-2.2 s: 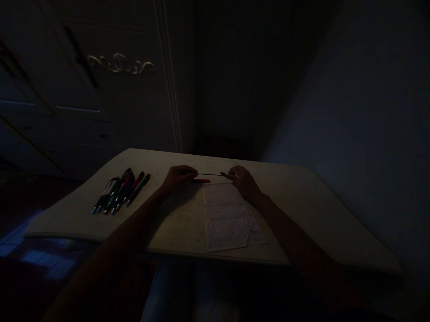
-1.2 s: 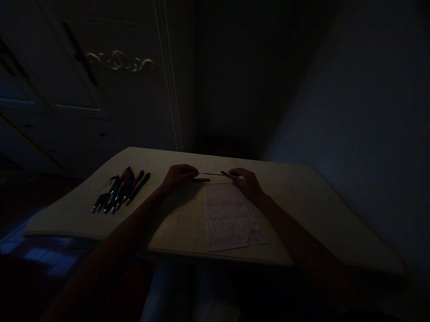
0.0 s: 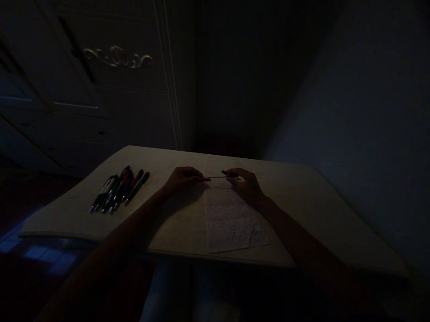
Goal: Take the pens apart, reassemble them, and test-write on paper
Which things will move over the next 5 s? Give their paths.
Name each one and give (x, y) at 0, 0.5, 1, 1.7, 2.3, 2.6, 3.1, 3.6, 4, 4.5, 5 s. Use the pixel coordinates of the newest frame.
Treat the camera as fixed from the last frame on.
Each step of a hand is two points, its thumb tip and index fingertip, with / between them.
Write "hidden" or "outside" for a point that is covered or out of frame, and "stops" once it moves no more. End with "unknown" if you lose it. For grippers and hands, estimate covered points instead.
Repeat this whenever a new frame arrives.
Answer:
red pen barrel: (203, 180) (203, 180) (201, 175) (198, 167) (200, 171) (201, 172) (207, 175) stops
thin ink refill: (216, 176) (217, 176) (230, 172) (230, 169) (228, 173) (226, 174) (223, 174) stops
right hand: (227, 178)/(225, 173) (228, 177)/(227, 172) (236, 173)/(235, 167) (238, 171)/(238, 166) (235, 174)/(235, 169) (234, 174)/(233, 170) (231, 175)/(231, 171) (230, 175)/(231, 171) (231, 175)/(232, 171) (230, 176)/(230, 172) (229, 177)/(228, 173)

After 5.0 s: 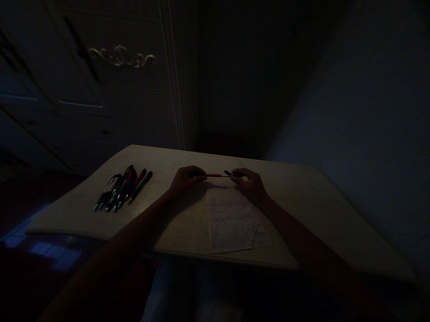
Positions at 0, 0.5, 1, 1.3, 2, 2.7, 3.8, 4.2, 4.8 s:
red pen barrel: (212, 175) (211, 173) (206, 171) (204, 170) (204, 170) (210, 173) stops
left hand: (206, 178)/(205, 176) (205, 176)/(203, 174) (201, 174)/(200, 172) (200, 173)/(198, 170) (199, 172)/(197, 170) (205, 176)/(203, 174) (209, 177)/(204, 164) (207, 173)/(206, 175) (207, 178)/(206, 177)
right hand: (231, 178)/(231, 173) (231, 178)/(232, 169) (234, 176)/(234, 176) (238, 171)/(236, 171) (240, 172)/(239, 172) (232, 177)/(231, 176) (232, 173)/(232, 177) stops

